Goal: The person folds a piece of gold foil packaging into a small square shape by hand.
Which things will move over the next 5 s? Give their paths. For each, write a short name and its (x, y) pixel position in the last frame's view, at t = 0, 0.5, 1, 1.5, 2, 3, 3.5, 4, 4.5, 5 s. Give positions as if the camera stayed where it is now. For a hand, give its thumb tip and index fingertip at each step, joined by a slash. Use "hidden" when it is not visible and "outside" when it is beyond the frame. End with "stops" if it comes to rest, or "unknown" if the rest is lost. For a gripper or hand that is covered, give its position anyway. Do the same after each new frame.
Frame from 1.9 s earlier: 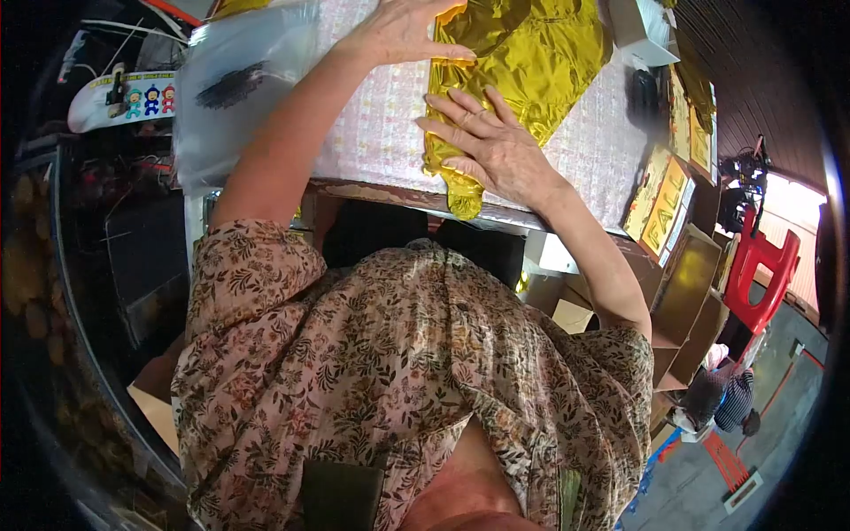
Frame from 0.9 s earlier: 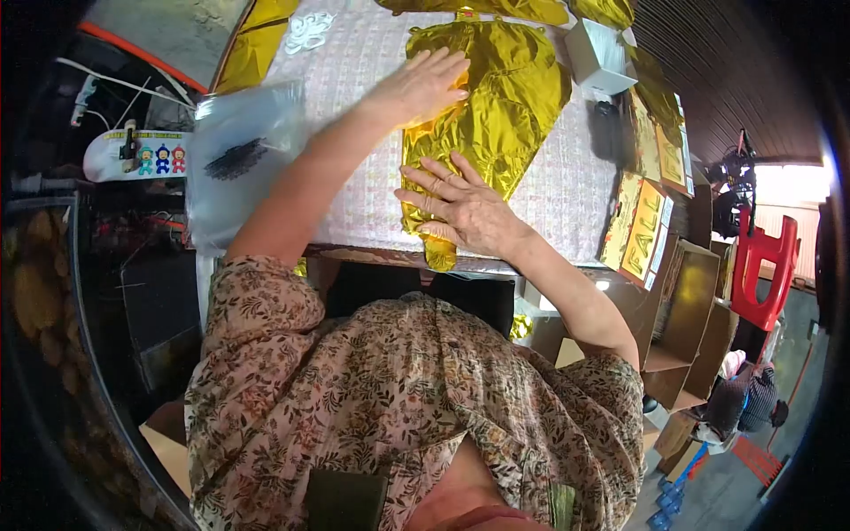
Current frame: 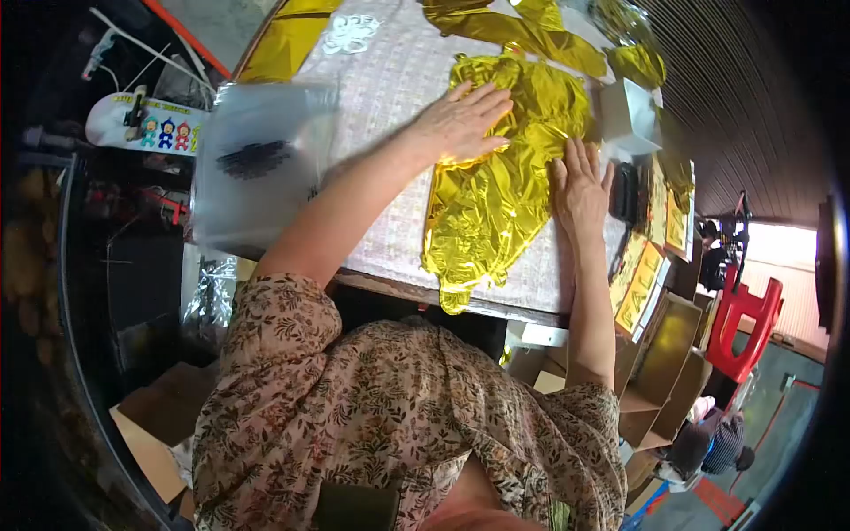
left hand: (506, 142)/(506, 99) (502, 142)/(507, 101) (501, 138)/(513, 101) (501, 139)/(519, 115) (502, 140)/(519, 115) (501, 142)/(519, 117) (501, 142)/(517, 118) (491, 116)/(507, 98) (503, 119)/(523, 107) (502, 122)/(510, 108)
right hand: (557, 163)/(573, 141) (558, 162)/(572, 141) (575, 118)/(591, 123) (572, 88)/(589, 95) (581, 117)/(567, 87) (532, 130)/(519, 103) (532, 128)/(516, 103) (530, 126)/(515, 103) (531, 129)/(513, 104) (539, 100)/(522, 79)

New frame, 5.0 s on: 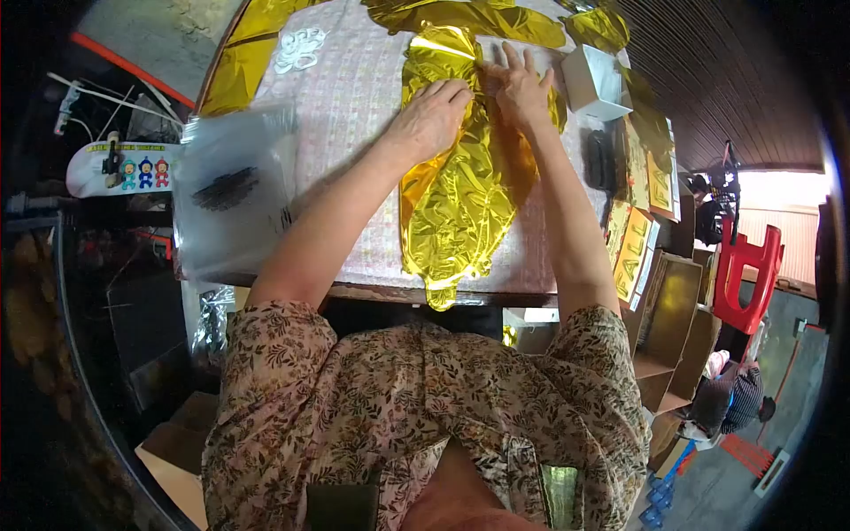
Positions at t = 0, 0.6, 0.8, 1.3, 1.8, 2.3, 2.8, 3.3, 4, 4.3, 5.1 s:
gold foil balloon: (462, 159) (458, 174) (459, 175) (469, 179) (471, 169) (468, 165) (468, 168) (469, 165) (455, 167) (450, 164) (457, 175)
right hand: (498, 81)/(478, 63) (491, 132)/(464, 118) (441, 207)/(398, 191) (429, 298)/(405, 273) (540, 126)/(564, 132) (552, 119)/(557, 120) (547, 126)/(549, 134) (547, 134)/(546, 138) (484, 134)/(494, 105) (469, 137)/(484, 106) (496, 185)/(505, 183)

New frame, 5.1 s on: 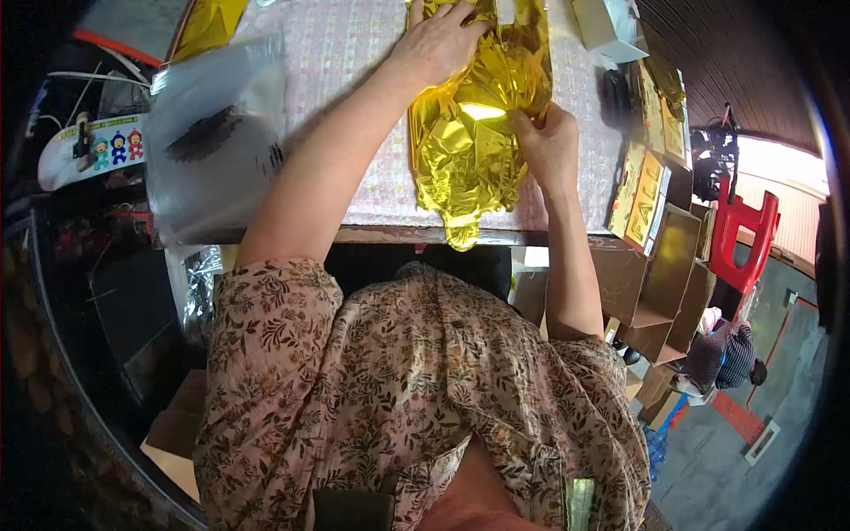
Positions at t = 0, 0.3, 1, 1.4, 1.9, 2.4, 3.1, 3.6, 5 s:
gold foil balloon: (470, 104) (468, 107) (461, 105) (462, 100) (454, 100) (451, 89) (456, 92) stops
left hand: (473, 36)/(473, 27) (476, 39)/(486, 23) (480, 46)/(493, 23) (465, 51)/(476, 29) (471, 46)/(486, 17) (461, 35)/(479, 14) (497, 33)/(497, 17) stops
right hand: (514, 115)/(522, 114) (509, 88)/(521, 91) (491, 81)/(504, 59) (529, 72)/(530, 43) (476, 70)/(491, 40) (469, 72)/(486, 42) (489, 74)/(498, 50) (493, 156)/(514, 160) (455, 154)/(469, 92)

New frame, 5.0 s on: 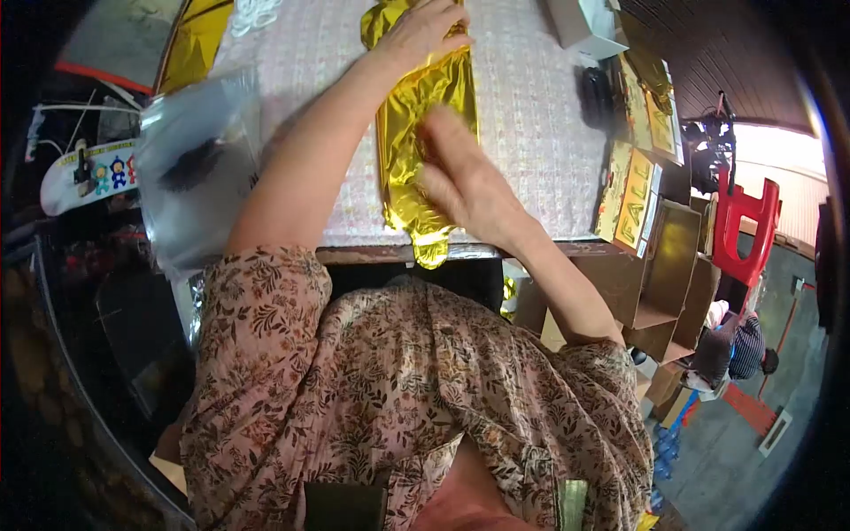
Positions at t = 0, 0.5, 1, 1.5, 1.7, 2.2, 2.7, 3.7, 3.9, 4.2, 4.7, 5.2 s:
left hand: (467, 41)/(463, 20) (471, 36)/(469, 3) (458, 43)/outside (457, 43)/outside (461, 20)/outside (368, 7)/outside (381, 17)/(361, 7) outside outside outside outside outside
right hand: (420, 173)/(433, 108) (399, 99)/(454, 56) (398, 104)/(435, 56) (395, 117)/(433, 65) (390, 123)/(422, 70) (388, 123)/(421, 71) (388, 122)/(424, 69) (412, 107)/(445, 60) (416, 106)/(447, 59) (426, 109)/(449, 58) (427, 111)/(436, 59) (400, 114)/(414, 71)

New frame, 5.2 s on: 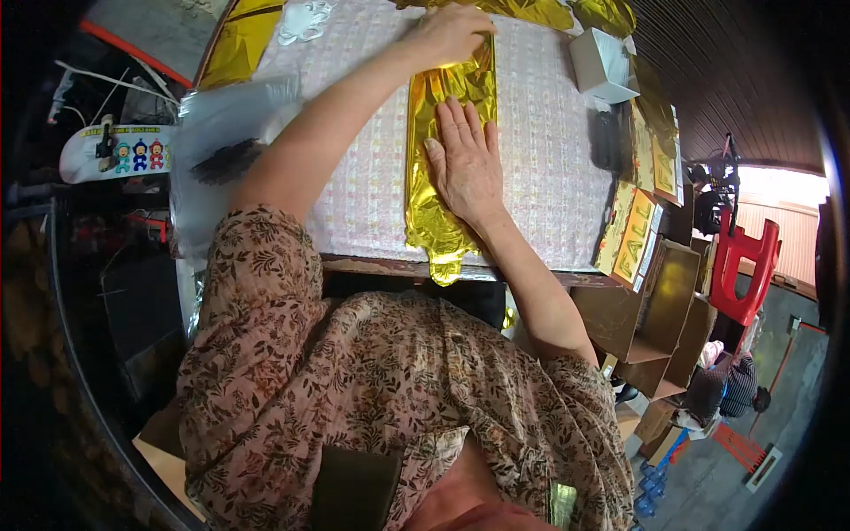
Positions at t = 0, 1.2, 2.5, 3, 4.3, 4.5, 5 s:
left hand: (483, 32)/(490, 21) (418, 83)/(421, 65) (483, 83)/(497, 52) unknown
right hand: (429, 142)/(446, 103) (427, 144)/(440, 106) (429, 144)/(438, 106) (429, 145)/(440, 106) (490, 129)/(470, 110) stops

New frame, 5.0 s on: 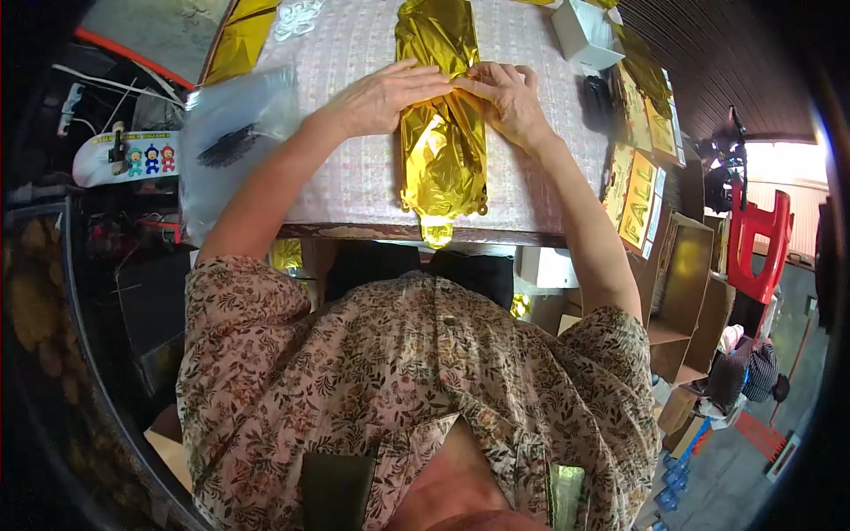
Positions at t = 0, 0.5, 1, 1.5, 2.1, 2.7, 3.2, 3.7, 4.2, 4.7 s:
gold foil balloon: (441, 104) (433, 59) (429, 55) (424, 55) (425, 57) (423, 60) stops
left hand: (413, 107)/(452, 84) (419, 76)/(409, 76) (414, 77)/(405, 80) (392, 99)/(379, 102) (397, 101)/(374, 112) (390, 104)/(373, 110) (392, 99)/(403, 61) (421, 72)/(430, 36) (425, 96)/(431, 42) unknown
right hand: (471, 98)/(454, 81) (475, 97)/(475, 83) (467, 100)/(471, 96) (461, 101)/(468, 101) (445, 76)/(476, 41) (420, 77)/(457, 47) unknown

